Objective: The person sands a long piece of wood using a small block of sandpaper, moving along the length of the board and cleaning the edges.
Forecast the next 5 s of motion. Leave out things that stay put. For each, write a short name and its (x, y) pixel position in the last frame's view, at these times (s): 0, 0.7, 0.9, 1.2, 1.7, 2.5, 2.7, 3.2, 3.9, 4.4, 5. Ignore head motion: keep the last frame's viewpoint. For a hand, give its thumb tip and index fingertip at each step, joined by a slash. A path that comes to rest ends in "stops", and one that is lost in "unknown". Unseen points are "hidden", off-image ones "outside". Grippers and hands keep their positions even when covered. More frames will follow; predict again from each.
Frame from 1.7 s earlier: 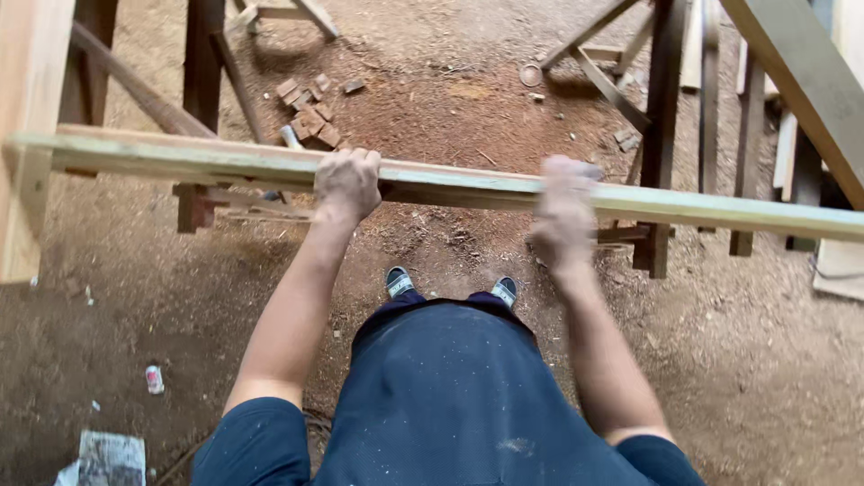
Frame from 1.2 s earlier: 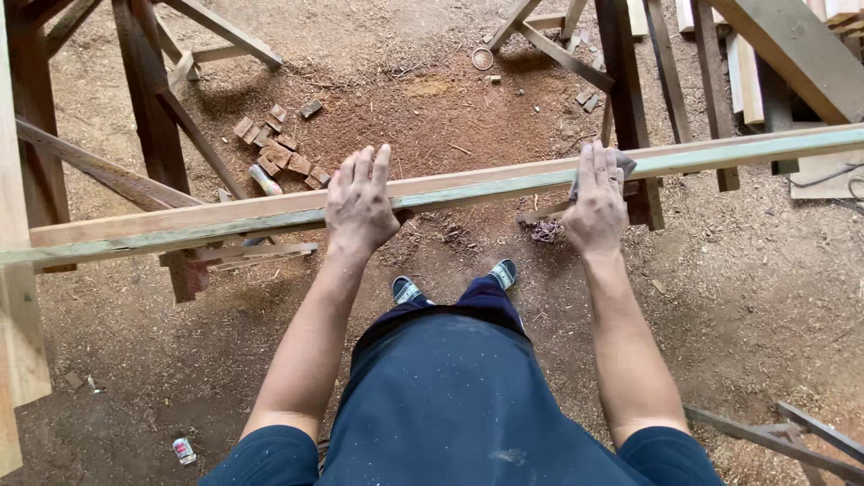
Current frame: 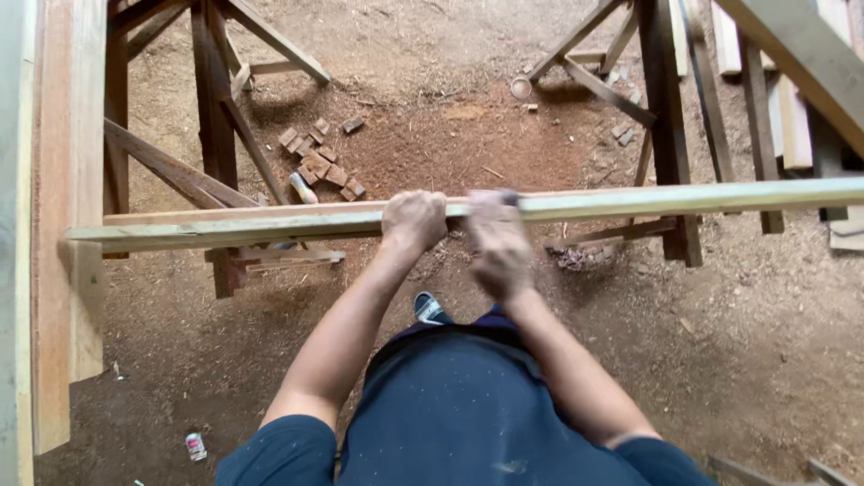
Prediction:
long pale wooden board: (540, 207) (547, 207) (498, 210) (481, 212) (492, 217) (511, 212) (512, 215) (526, 214) (520, 209) (575, 203) (493, 214)
small folded sandpaper block: (494, 203) (499, 203) (549, 202) (528, 206) (556, 201) (458, 204) (460, 207) (485, 208) (455, 200) (512, 195) (549, 205)
left hand: (433, 206)/(425, 218) (435, 206)/(425, 216) (436, 210)/(425, 223) (438, 212)/(425, 222) (436, 212)/(421, 225) (396, 213)/(382, 219) (397, 211)/(383, 220) (387, 207)/(383, 220) (387, 204)/(384, 214) (385, 202)/(382, 217) (384, 207)/(383, 221)
right hand: (502, 228)/(483, 197) (499, 232)/(480, 208) (524, 223)/(514, 196) (529, 232)/(506, 198) (532, 207)/(525, 189) (464, 226)/(452, 200) (462, 235)/(445, 206) (471, 225)/(458, 198) (452, 225)/(435, 205) (502, 215)/(488, 192) (521, 218)/(514, 191)

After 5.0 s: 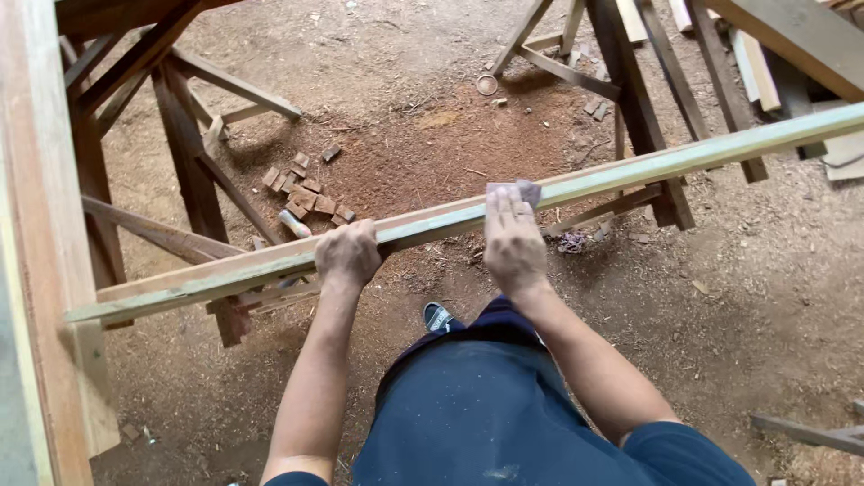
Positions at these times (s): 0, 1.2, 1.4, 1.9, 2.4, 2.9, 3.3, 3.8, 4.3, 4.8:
long pale wooden board: (470, 213) (448, 227) (456, 232) (430, 221) (429, 226) (417, 233) (412, 233) (427, 235) (420, 243) (407, 253)
small folded sandpaper block: (513, 196) (512, 194) (411, 233) (365, 238) (371, 237) (346, 243) (325, 254) (325, 258) (349, 254) (347, 274)
left hand: (363, 227)/(365, 241) (362, 228)/(365, 243) (367, 233)/(360, 228) (302, 246)/(298, 260) (308, 250)/(301, 259) (308, 254)/(302, 260) (312, 249)/(307, 255) (314, 256)/(308, 260) (321, 271)/(308, 241) (346, 280)/(352, 249)
right hand: (489, 214)/(478, 189) (501, 203)/(494, 186) (422, 255)/(410, 235) (376, 260)/(357, 238) (367, 249)/(360, 231) (359, 267)/(338, 243) (344, 273)/(325, 251) (333, 280)/(315, 257) (357, 279)/(344, 254) (380, 262)/(383, 235)

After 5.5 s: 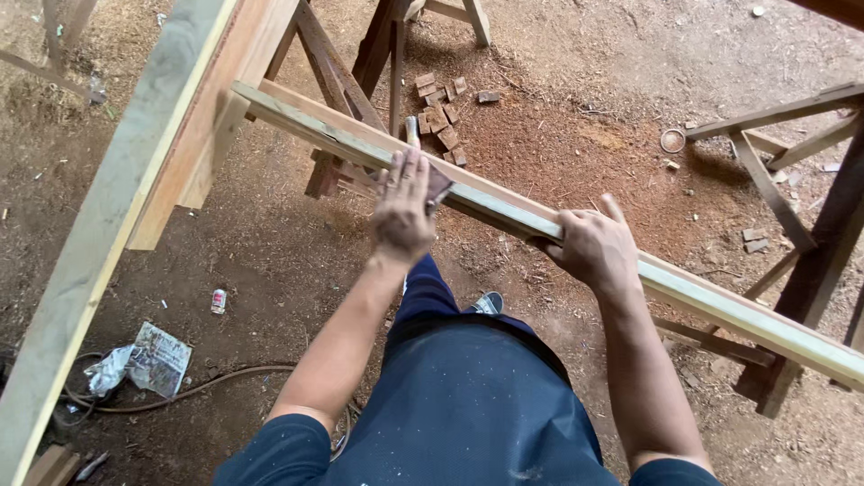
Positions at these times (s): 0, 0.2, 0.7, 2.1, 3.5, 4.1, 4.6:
long pale wooden board: (527, 224) (540, 232) (558, 231) (548, 235) (538, 222) stops
small folded sandpaper block: (425, 185) (533, 237) (528, 227) (429, 188) (350, 149) (332, 136) (336, 127)
left hand: (440, 191)/(438, 158) (511, 232)/(518, 207) (513, 212)/(515, 195) (439, 186)/(444, 177) (373, 148)/(378, 136) (363, 132)/(368, 142) (350, 137)/(351, 119)
right hand: (532, 232)/(563, 236) (542, 230)/(565, 233) (561, 243)/(582, 242) (564, 249)/(589, 252) (582, 247)/(602, 247) stops

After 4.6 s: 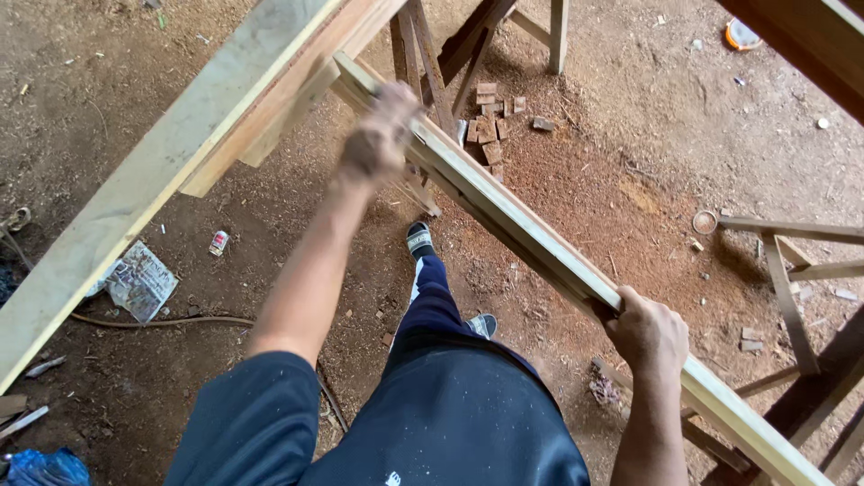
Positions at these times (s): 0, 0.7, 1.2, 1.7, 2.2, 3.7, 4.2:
long pale wooden board: (567, 265) (572, 271) (574, 268) (573, 276) (577, 276) (588, 278) (610, 285)
small folded sandpaper block: (398, 105) (376, 77) (437, 138) (461, 178) (433, 135) (511, 194) (576, 201)
left hand: (409, 119)/(415, 102) (406, 91)/(414, 90) (420, 121)/(430, 117) (445, 141)/(445, 138) (437, 134)/(430, 153) (528, 201)/(531, 177) (595, 201)/(564, 202)
right hand: (597, 302)/(620, 310) (594, 307)/(617, 312) (595, 302)/(623, 311) (603, 302)/(622, 313) (607, 306)/(623, 315) (595, 292)/(625, 306) (667, 323)/(700, 349)

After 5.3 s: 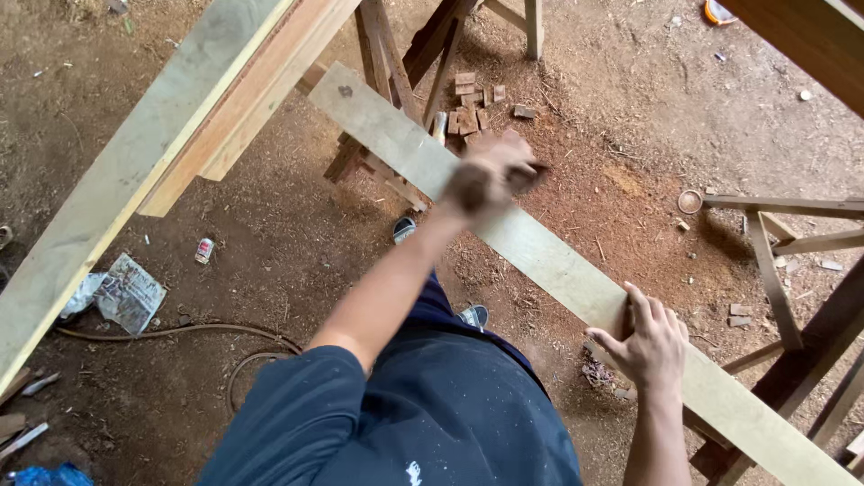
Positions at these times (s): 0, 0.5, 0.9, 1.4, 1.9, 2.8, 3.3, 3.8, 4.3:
long pale wooden board: (567, 277) (562, 268) (563, 276) (519, 231) (513, 228) (513, 230) (496, 253) (510, 243) (497, 245)
small folded sandpaper block: (524, 173) (440, 93) (450, 95) (418, 149) (441, 167) (374, 136) (405, 161) (478, 184) (436, 167)
left hand: (523, 163)/(516, 175) (439, 74)/(429, 90) (453, 92)/(438, 100) (435, 169)/(451, 155) (434, 172)/(454, 160) (355, 152)/(383, 108) (376, 85)/(377, 62) (369, 71)/(345, 93) (370, 71)/(348, 92)
right hand: (584, 330)/(631, 283) (601, 325)/(642, 285) (606, 328)/(638, 293) (519, 237)/(556, 202) (523, 240)/(563, 210) (353, 151)/(392, 106) (400, 169)/(432, 143) (444, 175)/(479, 163) (393, 170)/(447, 151)

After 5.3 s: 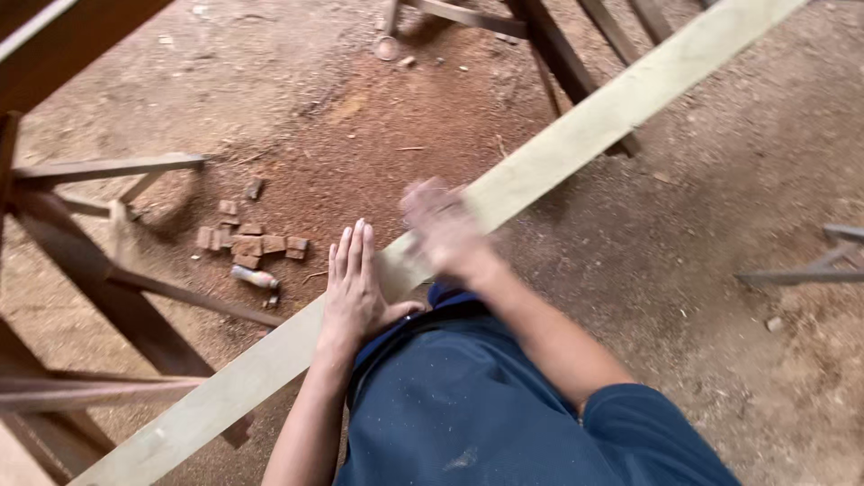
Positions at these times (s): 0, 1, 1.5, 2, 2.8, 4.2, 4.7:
long pale wooden board: (479, 209) (456, 219) (484, 203) (539, 153) (507, 171) (566, 127) (586, 105)
small folded sandpaper block: (429, 211) (427, 215) (534, 145) (637, 67) (538, 132) (588, 81) outside
left hand: (422, 306)/(360, 227) (414, 292)/(374, 243) (468, 278)/(413, 206) (514, 231)/(466, 157) (515, 211)/(475, 142) (587, 166)/(552, 80) (587, 151)/(555, 83)
right hand: (430, 235)/(426, 186) (434, 237)/(429, 201) (509, 174)/(524, 128) (588, 115)/(617, 54) (528, 158)/(530, 109) (580, 121)/(579, 65) (658, 29)/outside

